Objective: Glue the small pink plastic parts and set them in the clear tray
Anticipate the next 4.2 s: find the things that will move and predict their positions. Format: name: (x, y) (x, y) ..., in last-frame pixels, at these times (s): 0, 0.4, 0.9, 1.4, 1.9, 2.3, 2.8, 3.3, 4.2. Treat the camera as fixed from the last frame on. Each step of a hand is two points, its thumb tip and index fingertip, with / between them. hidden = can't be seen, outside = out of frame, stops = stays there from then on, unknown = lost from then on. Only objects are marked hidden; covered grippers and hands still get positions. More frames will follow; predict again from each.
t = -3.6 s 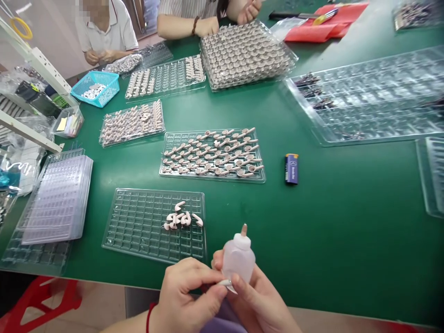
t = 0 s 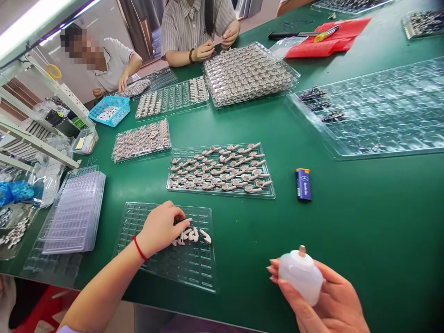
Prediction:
translucent glue bottle: (300, 277) (276, 280) (245, 280) (250, 283) (267, 303) (273, 309) (273, 308) (272, 305) (276, 303)
small pink plastic part: hidden (209, 260) (228, 306) (230, 307) (233, 309) (232, 314) (233, 310) stops
left hand: (188, 222)/(184, 224) (213, 267)/(210, 266) (231, 313)/(235, 318) (237, 316)/(239, 322) (241, 317)/(241, 327) (241, 319)/(242, 319) (239, 316)/(238, 321) (237, 314)/(238, 324) (234, 315)/(234, 316)
right hand: (278, 282)/(294, 263) (253, 289)/(259, 258) (236, 299)/(225, 270) (242, 301)/(232, 271) (241, 308)/(247, 283) (244, 311)/(251, 287) (246, 311)/(252, 286) (243, 307)/(251, 285) (246, 306)/(256, 286)

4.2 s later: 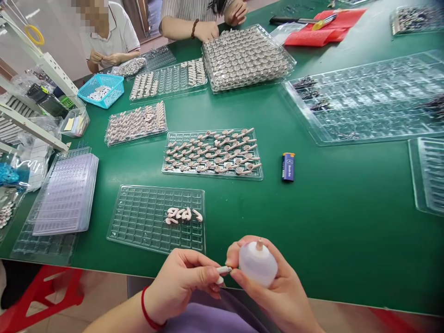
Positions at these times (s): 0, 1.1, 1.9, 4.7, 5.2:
stack of clear lilac trays: (67, 193) (67, 193) (67, 193) (72, 214) (74, 203)
left hand: (222, 273)/(221, 276) (225, 269)/(227, 275) (220, 266)/(223, 274) (37, 215)/(49, 216) (55, 214)/(59, 217)

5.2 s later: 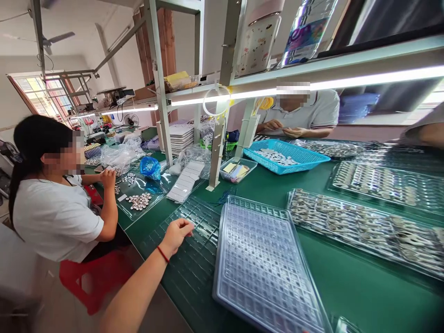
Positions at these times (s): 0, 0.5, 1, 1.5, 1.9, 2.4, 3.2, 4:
thin dark wire piece: hidden (241, 215) (365, 271) (408, 289) stops
left hand: (194, 221)/(193, 227) (242, 228)/(232, 232) (392, 277)/(364, 257) unknown

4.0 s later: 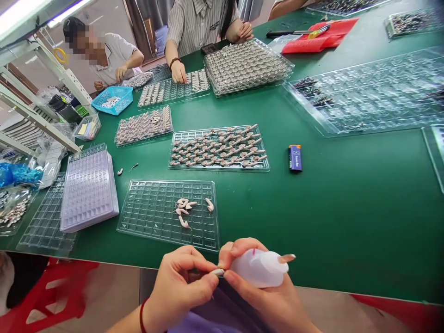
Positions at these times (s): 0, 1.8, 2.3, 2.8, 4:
small pink plastic part: (217, 273) (199, 255) (199, 254) (210, 267) (243, 298)
left hand: (222, 280)/(223, 278) (192, 260)/(198, 253) (192, 259)/(198, 253) (202, 269)/(211, 263) (231, 303)/(244, 289)

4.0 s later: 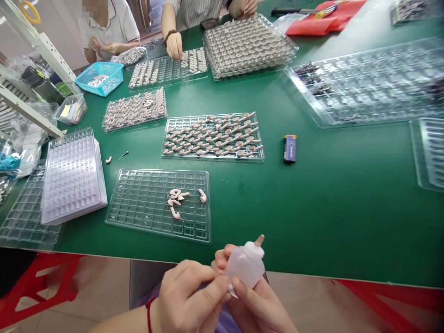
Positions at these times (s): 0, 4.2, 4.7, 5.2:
translucent glue bottle: (245, 265) hidden hidden (244, 249)
small pink plastic part: (232, 290) (196, 119) stops
small pink plastic part: (203, 195) (187, 236) (187, 236) (197, 247)
left hand: (219, 295)/(233, 283) (182, 247)/(187, 238) (180, 246)/(188, 238) (190, 252)/(197, 244)

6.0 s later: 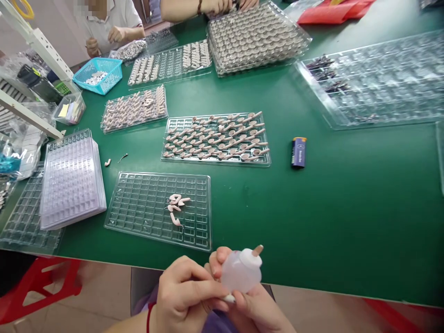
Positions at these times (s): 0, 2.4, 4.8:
translucent glue bottle: (241, 271) hidden (250, 260)
small pink plastic part: (183, 202) (183, 202) (193, 250)
left hand: (223, 298)/(235, 295) (187, 175)/(184, 177) (192, 253)/(199, 249)

